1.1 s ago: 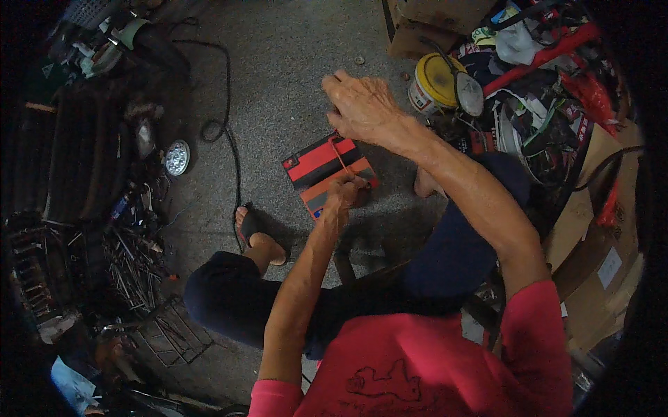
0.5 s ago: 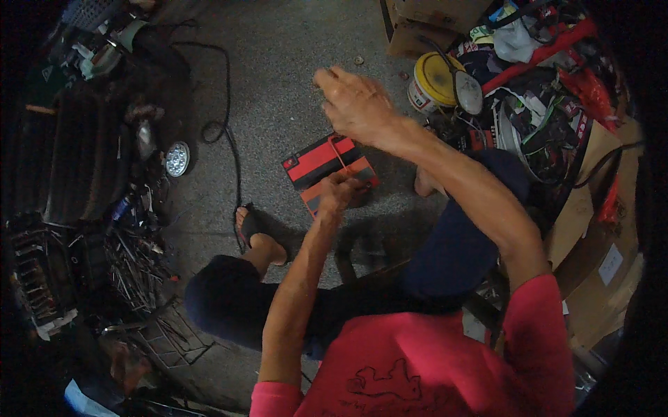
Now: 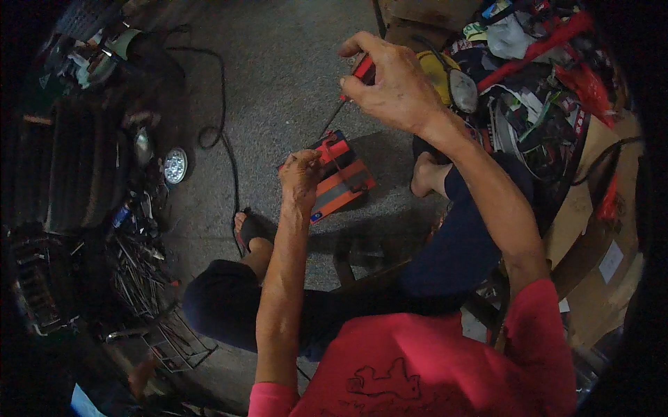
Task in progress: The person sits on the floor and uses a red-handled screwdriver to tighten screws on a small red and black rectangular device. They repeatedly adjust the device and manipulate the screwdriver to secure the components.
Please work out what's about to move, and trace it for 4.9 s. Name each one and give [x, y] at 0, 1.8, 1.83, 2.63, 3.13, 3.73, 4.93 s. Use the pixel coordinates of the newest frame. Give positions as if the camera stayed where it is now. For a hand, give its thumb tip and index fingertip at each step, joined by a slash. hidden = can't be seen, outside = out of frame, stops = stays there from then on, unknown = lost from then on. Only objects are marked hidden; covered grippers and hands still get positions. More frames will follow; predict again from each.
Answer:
red-handled screwdriver: [355, 83] [374, 101] [374, 102] [387, 166] [376, 178] [372, 168] [371, 171]
short red jumper wire: [340, 169] [340, 169] [340, 169] [330, 157] stops
left hand: [313, 156]/[314, 154] [326, 102]/[338, 119] [325, 103]/[338, 119] [339, 177]/[335, 174] [359, 191]/[356, 183] [357, 185]/[356, 182] [360, 194]/[358, 186]
right hand: [347, 77]/[349, 53] [345, 107]/[346, 105] [344, 108]/[345, 106] [373, 169]/[374, 167] [363, 183]/[366, 184] [361, 176]/[366, 182] [363, 183]/[369, 189]

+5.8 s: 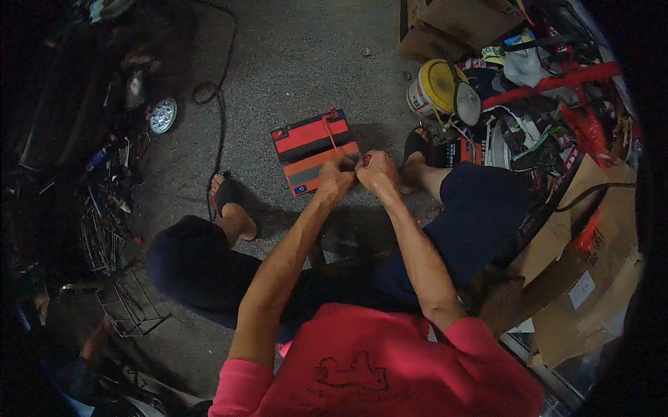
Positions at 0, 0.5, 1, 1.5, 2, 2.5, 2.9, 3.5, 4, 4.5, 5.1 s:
red-handled screwdriver: [366, 161] [372, 159] [385, 181] [374, 159] [370, 159] [372, 161] [382, 154] [372, 161] [372, 163] [376, 160] [370, 162]
left hand: [356, 174]/[354, 167] [357, 174]/[354, 166] [356, 173]/[339, 148] [352, 175]/[346, 161] [346, 171]/[345, 165] [347, 170]/[348, 164] [345, 149]/[345, 142] [350, 171]/[352, 165] stops

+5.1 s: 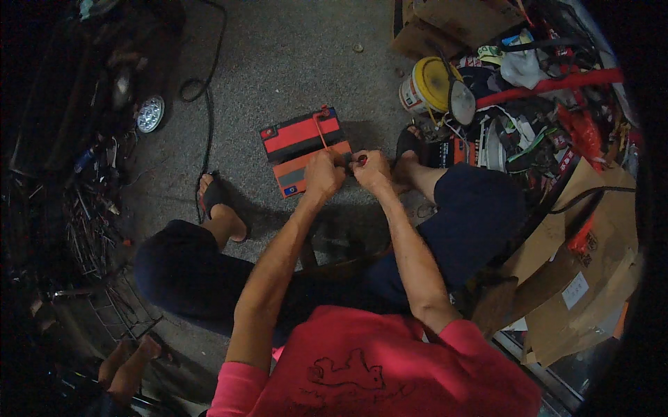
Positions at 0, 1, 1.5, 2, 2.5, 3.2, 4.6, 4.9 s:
red-handled screwdriver: [361, 161] [359, 164] [367, 154] [364, 159] [359, 164] [363, 166] [430, 154] [443, 166]
left hand: [339, 169]/[340, 165] [343, 173]/[342, 163] [348, 168]/[350, 153] [343, 172]/[344, 158] [340, 176]/[343, 166] [341, 176]/[343, 166] [339, 170]/[335, 168] [340, 171]/[337, 169]
right hand: [352, 164]/[353, 159] [350, 168]/[352, 163] [356, 158]/[359, 155] [351, 164]/[355, 160] [348, 169]/[354, 165] [348, 170]/[352, 167] [437, 119]/[416, 134] [458, 129]/[438, 141]

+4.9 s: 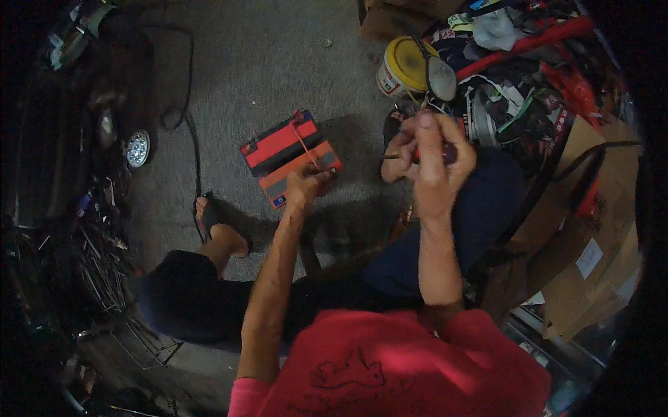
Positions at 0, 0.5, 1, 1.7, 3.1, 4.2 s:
red-handled screwdriver: [416, 155] [518, 141] [467, 96] hidden [361, 170] [355, 176]
left hand: [327, 172]/[324, 170] [321, 169]/[322, 169] [263, 165]/[260, 166] [293, 185]/[276, 168] [323, 177]/[326, 180] [327, 178]/[324, 185]
right hand: [425, 113]/[407, 129] [486, 90]/[479, 87] [427, 85]/[440, 90] [373, 115]/[393, 112] [337, 179]/[341, 176] [338, 175]/[338, 172]

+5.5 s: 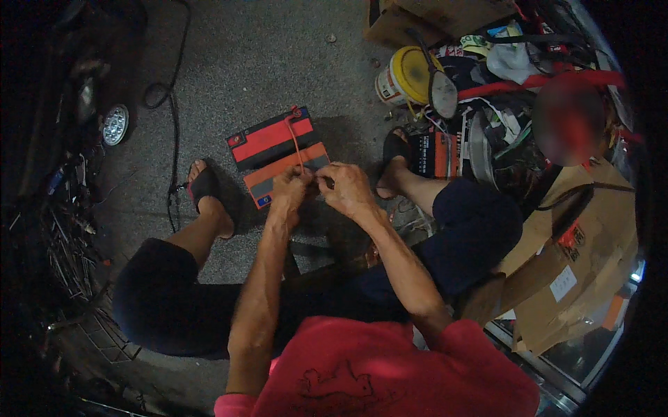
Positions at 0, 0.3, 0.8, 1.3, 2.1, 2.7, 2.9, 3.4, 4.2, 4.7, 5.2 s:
red-handled screwdriver: [329, 183] [348, 167] [341, 173] [340, 174] [360, 158] [379, 142] [401, 112] [360, 111] [347, 95] [345, 103] [354, 104]
short red jumper wire: [296, 145] [291, 140] [293, 140] [292, 139] [292, 140] [295, 134] [289, 124] [292, 123] stops
left hand: [308, 171]/[311, 173] [292, 175]/[288, 172] [293, 177]/[289, 173] [293, 177]/[290, 173] [294, 176]/[289, 172] [306, 177]/[291, 161] [297, 164]/[296, 131] [298, 157]/[295, 117] [297, 158]/[299, 119] stops
right hand: [321, 183]/[320, 177] [332, 165]/[332, 159] [327, 172]/[328, 164] [326, 172]/[327, 166] [322, 171]/[331, 164] [356, 123]/[363, 129] [414, 76]/[395, 86] [339, 107]/[351, 115] [334, 93]/[338, 108] [327, 102]/[328, 108] [336, 104]/[334, 102]

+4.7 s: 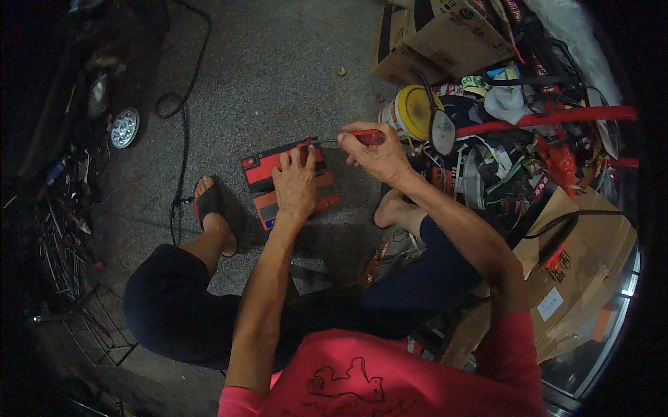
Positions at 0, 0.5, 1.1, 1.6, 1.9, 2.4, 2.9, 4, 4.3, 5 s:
right hand: [341, 136]/[340, 141] [349, 138]/[345, 135] [344, 140]/[342, 137] [345, 142]/[343, 139] [346, 141]/[342, 137] [342, 132]/[350, 114] [340, 128]/[351, 114] [342, 134]/[350, 124] [349, 127]/[356, 117] [352, 126]/[361, 120]

